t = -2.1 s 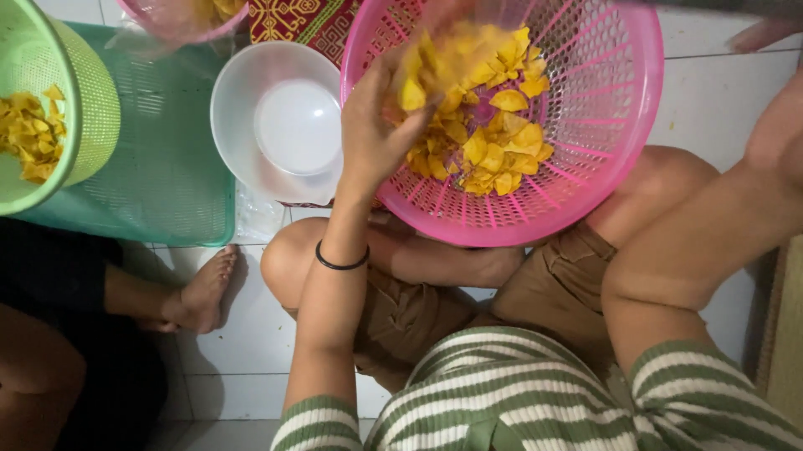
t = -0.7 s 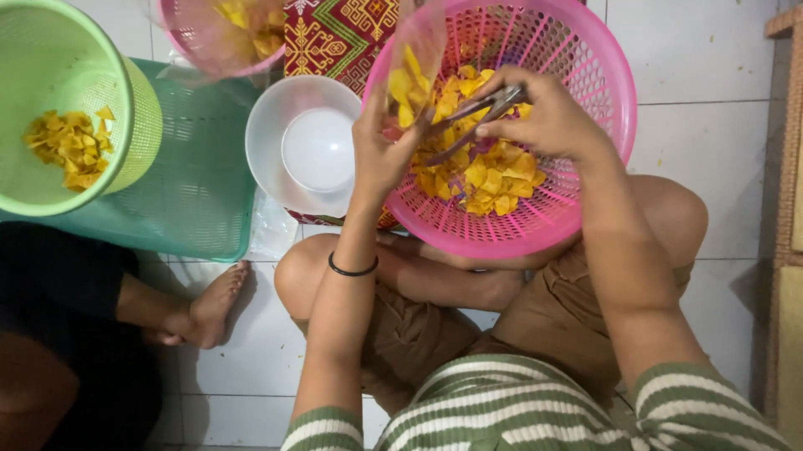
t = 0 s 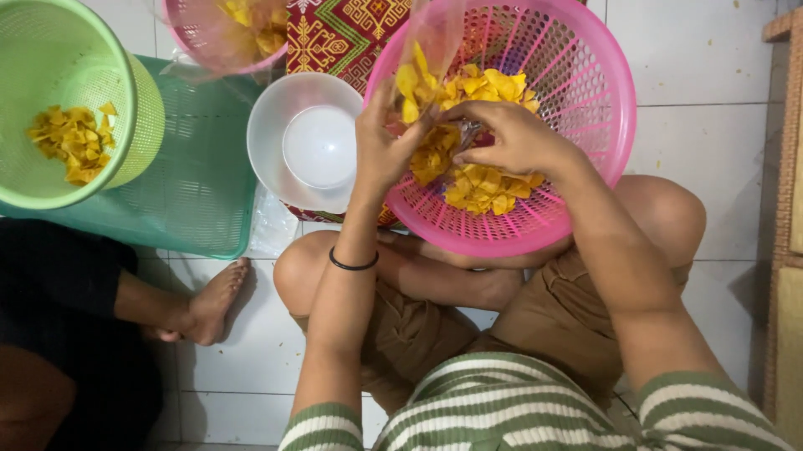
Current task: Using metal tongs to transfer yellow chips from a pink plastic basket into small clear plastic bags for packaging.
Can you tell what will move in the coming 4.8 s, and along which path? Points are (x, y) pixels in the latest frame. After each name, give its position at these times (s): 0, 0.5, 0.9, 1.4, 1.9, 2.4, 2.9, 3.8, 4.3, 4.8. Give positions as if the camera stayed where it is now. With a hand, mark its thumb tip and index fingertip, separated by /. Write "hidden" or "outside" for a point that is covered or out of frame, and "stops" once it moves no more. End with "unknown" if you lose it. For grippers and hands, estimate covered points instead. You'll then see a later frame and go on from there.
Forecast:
metal tongs: (464, 140) (478, 114) (538, 70) (677, 21) (654, 37) (693, 32) (512, 107) (521, 165) (547, 179) (531, 178)
small clear plastic bag with chips: (424, 69) (422, 70) (446, 72) (470, 88) (479, 91) (464, 85) (428, 81) (334, 133) stops
left hand: (431, 114)/(410, 82) (434, 114)/(412, 82) (446, 120)/(426, 85) (448, 134)/(435, 91) (445, 137)/(434, 88) (445, 130)/(424, 86) (438, 115)/(419, 79) (261, 146)/(239, 142) (277, 158)/(275, 144) (356, 182)/(310, 162)
right hand: (464, 165)/(445, 118) (478, 124)/(475, 105) (538, 69)/(543, 60) (793, 49)/(759, 29) (716, 53)/(725, 32) outside/(761, 63) (504, 125)/(508, 80) (533, 178)/(545, 167) (558, 199)/(574, 197) (542, 193)/(557, 186)

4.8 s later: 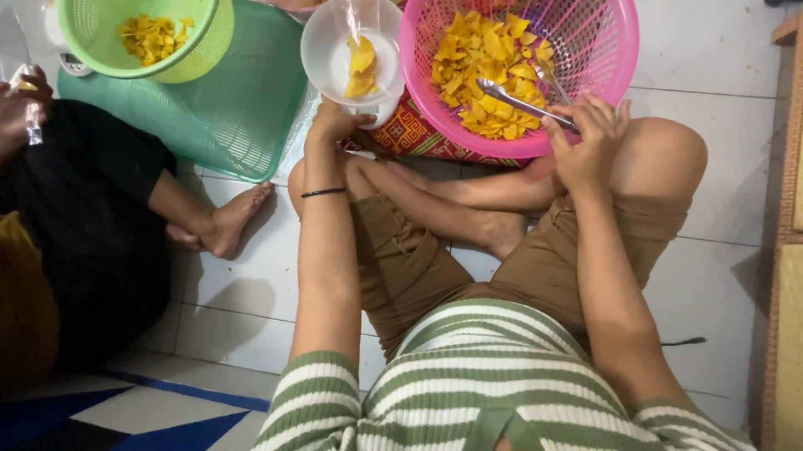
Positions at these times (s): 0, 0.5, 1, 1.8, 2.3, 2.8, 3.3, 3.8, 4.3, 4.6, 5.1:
metal tongs: (529, 103) (535, 101) (535, 102) (487, 59) (516, 72) (515, 90) (526, 79) (519, 83) (488, 92) (514, 78) hidden
small clear plastic bag with chips: (360, 58) (360, 58) (360, 58) (360, 58) (358, 34) (426, 1) (423, 18) (420, 32) (422, 36) (429, 39) (471, 61)
left hand: (375, 112)/(338, 91) (374, 114)/(339, 83) (338, 100)/(302, 82) (345, 55)/(330, 39) (372, 41)/(347, 40) (446, 12)/outside (451, 30)/outside (444, 29)/(428, 13) (446, 32)/(431, 19) (451, 35)/(437, 23) (459, 76)/(450, 38)
right hand: (538, 118)/(552, 112) (546, 119)/(560, 116) (541, 116)/(558, 111) (493, 47)/(510, 18) (512, 79)/(533, 38) (507, 96)/(517, 76) (522, 84)/(545, 57) (510, 85)/(526, 72) (478, 95)/(484, 82) (510, 80)/(520, 64) unknown

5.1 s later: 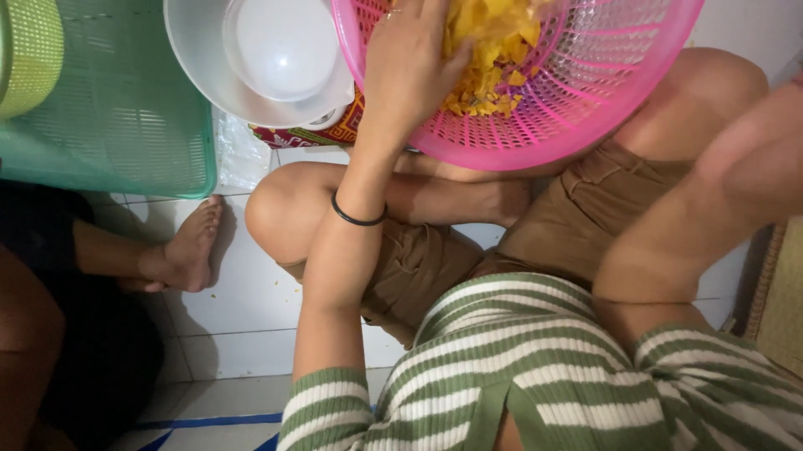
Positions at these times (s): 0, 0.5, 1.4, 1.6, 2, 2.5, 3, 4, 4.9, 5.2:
metal tongs: hidden hidden (534, 88) (560, 88) (519, 92) (523, 95) (578, 74) (517, 94) (508, 90) (590, 34)
small clear plastic bag with chips: (483, 19) (434, 15) (424, 15) (425, 15) (427, 16) (427, 18) (427, 18) (427, 22) (446, 2) outside
left hand: (466, 42)/outside (459, 5)/outside (455, 1)/(435, 1) (456, 3)/(435, 1) (457, 3)/outside (457, 3)/(437, 7) (458, 3)/(438, 5) (457, 8)/(437, 4) (461, 13)/outside (461, 37)/outside

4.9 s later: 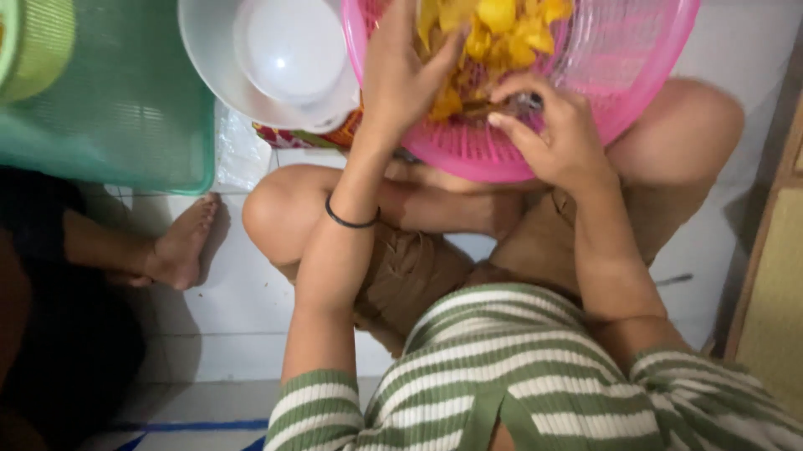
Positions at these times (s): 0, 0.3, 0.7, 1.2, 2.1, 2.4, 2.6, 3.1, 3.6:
metal tongs: (499, 108) (575, 61) (570, 69) outside (601, 26) (622, 49) stops
small clear plastic bag with chips: (445, 25) outside outside outside (443, 27) (528, 41) (548, 62) (595, 3) outside
left hand: (459, 35)/outside (457, 57)/outside (452, 38)/outside (455, 43)/outside (480, 61)/(418, 19) (519, 94)/(485, 36) (546, 115)/(518, 46) (235, 64)/(190, 61) (260, 86)/(216, 60)
right hand: (496, 122)/(499, 97) (569, 81)/(585, 52) (568, 79)/(589, 55) outside (610, 23)/outside (590, 105)/outside (581, 55)/(579, 42) outside outside

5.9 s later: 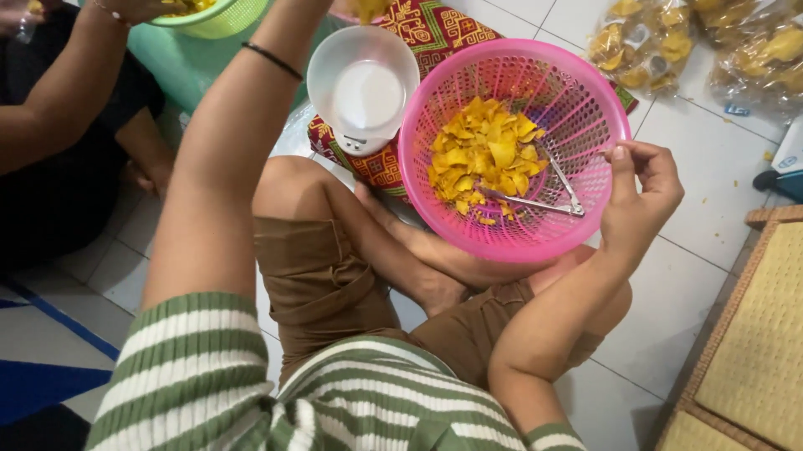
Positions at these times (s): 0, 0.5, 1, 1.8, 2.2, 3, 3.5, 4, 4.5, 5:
metal tongs: (540, 200) (540, 200) (540, 200) (495, 211) (470, 209) (460, 203) (468, 205) (512, 167) (601, 199) (525, 198)
right hand: (618, 152)/(621, 147) (614, 155)/(621, 147) (607, 154)/(614, 147) (504, 220)/(529, 177) (479, 243)/(506, 178) (478, 239)/(483, 231) (481, 243)/(499, 232) (531, 197)/(546, 193) (640, 307)/(711, 289) (522, 321)/(535, 292)

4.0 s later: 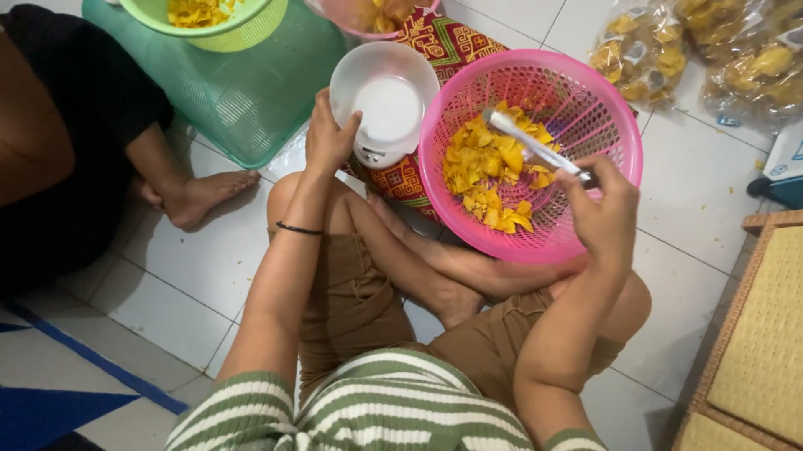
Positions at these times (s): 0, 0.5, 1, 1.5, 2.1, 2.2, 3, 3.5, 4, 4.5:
metal tongs: (537, 148) (628, 165) (559, 165) (549, 189) (525, 221) (525, 224) hidden hidden hidden hidden
left hand: (359, 115)/(330, 90) (345, 106)/(317, 81) (537, 273)/(513, 108) (549, 267)/(495, 116) (535, 269)/(532, 182) (537, 271)/(538, 193) (479, 322)/(472, 318) (480, 314)/(472, 309) (480, 312)/(473, 308) (509, 328)/(502, 319)
right hand: (555, 176)/(568, 173) (666, 262)/(731, 240) (558, 277)/(571, 249) (529, 268)/(539, 248) (500, 258)/(527, 172) (509, 260)/(529, 169) (573, 221)/(582, 216) (532, 293)/(540, 289) (612, 353)/(624, 351) unknown

